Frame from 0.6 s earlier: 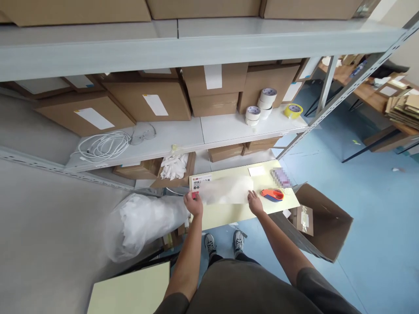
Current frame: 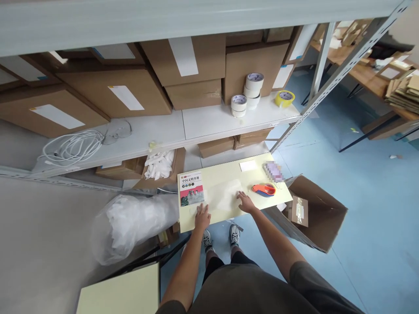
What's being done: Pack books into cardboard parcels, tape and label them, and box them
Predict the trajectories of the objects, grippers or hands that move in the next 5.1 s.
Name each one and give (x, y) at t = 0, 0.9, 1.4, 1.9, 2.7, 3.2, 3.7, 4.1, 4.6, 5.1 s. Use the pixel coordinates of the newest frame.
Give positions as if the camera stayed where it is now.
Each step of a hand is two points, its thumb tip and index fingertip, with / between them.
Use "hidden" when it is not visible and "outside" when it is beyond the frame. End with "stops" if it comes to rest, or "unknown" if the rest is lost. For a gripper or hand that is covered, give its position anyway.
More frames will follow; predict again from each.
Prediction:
translucent white foam wrapping sheet: (224, 195) (225, 193) (220, 189) (220, 189) (220, 189) (220, 189) (220, 189) (220, 189) (218, 190) (221, 187)
white and pink book: (191, 188) (191, 188) (191, 188) (189, 192) (184, 197) (178, 204) (201, 198) (199, 195) (198, 195) (209, 185)
left hand: (210, 214)/(208, 204) (220, 206)/(220, 197) (188, 202)/(183, 198) (186, 203)/(182, 201) (180, 212)/(177, 211) (172, 221)/(173, 216) (195, 211)/(195, 207) (196, 204)/(193, 204) (195, 202)/(196, 201) (217, 206)/(216, 192)
right hand: (242, 204)/(237, 197) (230, 205)/(228, 196) (231, 200)/(228, 193) (222, 198)/(221, 192) (211, 197)/(210, 193) (190, 203)/(195, 202) (210, 198)/(214, 198) (210, 200)/(210, 197) (208, 204)/(207, 197) (209, 194)/(212, 193)

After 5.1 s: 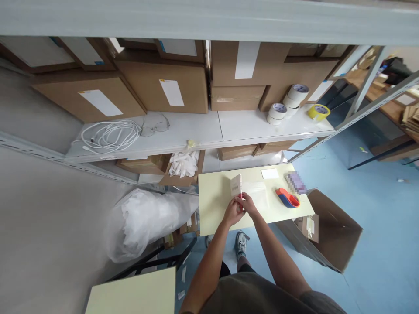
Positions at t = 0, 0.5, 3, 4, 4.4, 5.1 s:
translucent white foam wrapping sheet: (249, 192) (245, 195) (214, 190) (218, 189) stops
white and pink book: (237, 188) (239, 195) (214, 190) (218, 189) stops
left hand: (245, 211)/(243, 196) (233, 206)/(232, 199) unknown
right hand: (236, 198)/(237, 197) (247, 198)/(248, 197) (227, 189)/(225, 190) (222, 219)/(215, 211) (202, 289)/(192, 275) outside

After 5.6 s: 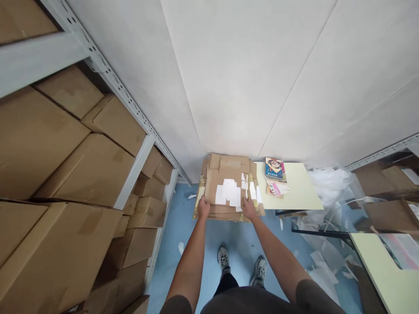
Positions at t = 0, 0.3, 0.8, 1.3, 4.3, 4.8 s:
small cardboard box with white label patches: (225, 189) (225, 191) (230, 195) (243, 190) outside outside
left hand: (208, 201)/(205, 195) (205, 204)/(203, 200) (209, 212)/(208, 201) (217, 202)/(216, 188) unknown
right hand: (241, 206)/(242, 197) (241, 201)/(241, 194) (256, 203)/(256, 197) (275, 199)/(277, 192) outside outside

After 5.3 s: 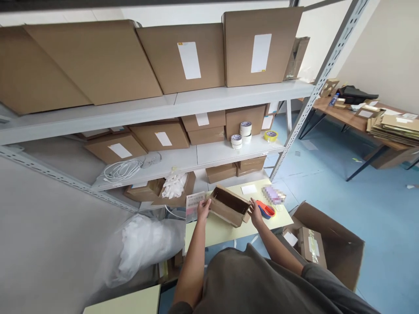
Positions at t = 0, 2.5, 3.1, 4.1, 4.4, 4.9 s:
left hand: (211, 198)/(208, 200) (221, 210)/(218, 200) (221, 210)/(217, 197) (224, 220)/(218, 203) stops
right hand: (254, 201)/(248, 198) (253, 201)/(251, 199) (250, 202)/(251, 200) (246, 201)/(248, 199) (255, 199)/(255, 193) (260, 211)/(263, 211)

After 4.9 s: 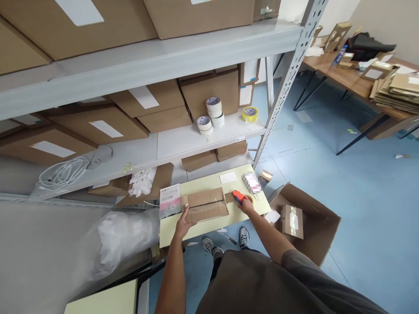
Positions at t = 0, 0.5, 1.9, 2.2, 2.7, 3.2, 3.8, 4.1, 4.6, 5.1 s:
orange and blue tape dispenser: (241, 199) hidden (210, 198) (211, 201) (223, 199) (219, 199) (220, 199) (221, 200) (222, 199) (225, 199)
left hand: (197, 221)/(189, 204) (201, 220)/(193, 204) (187, 206)/(191, 200) (180, 203)/(185, 204) (179, 208)/(182, 211) unknown

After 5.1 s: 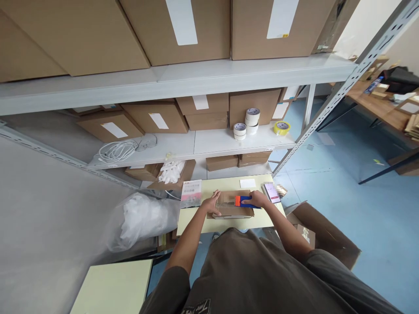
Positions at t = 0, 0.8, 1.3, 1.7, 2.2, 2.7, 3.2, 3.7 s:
orange and blue tape dispenser: (245, 201) (271, 203) (272, 202) (271, 202) (274, 200) (274, 200) (261, 201) hidden
left hand: (221, 216)/(221, 191) (223, 218)/(226, 190) (241, 216)/(244, 191) stops
right hand: (242, 202)/(250, 202) (267, 203)/(274, 202) (267, 203)/(275, 203) (267, 203)/(274, 203) (270, 201)/(277, 200) (272, 201)/(278, 199) (258, 202)/(264, 200) unknown

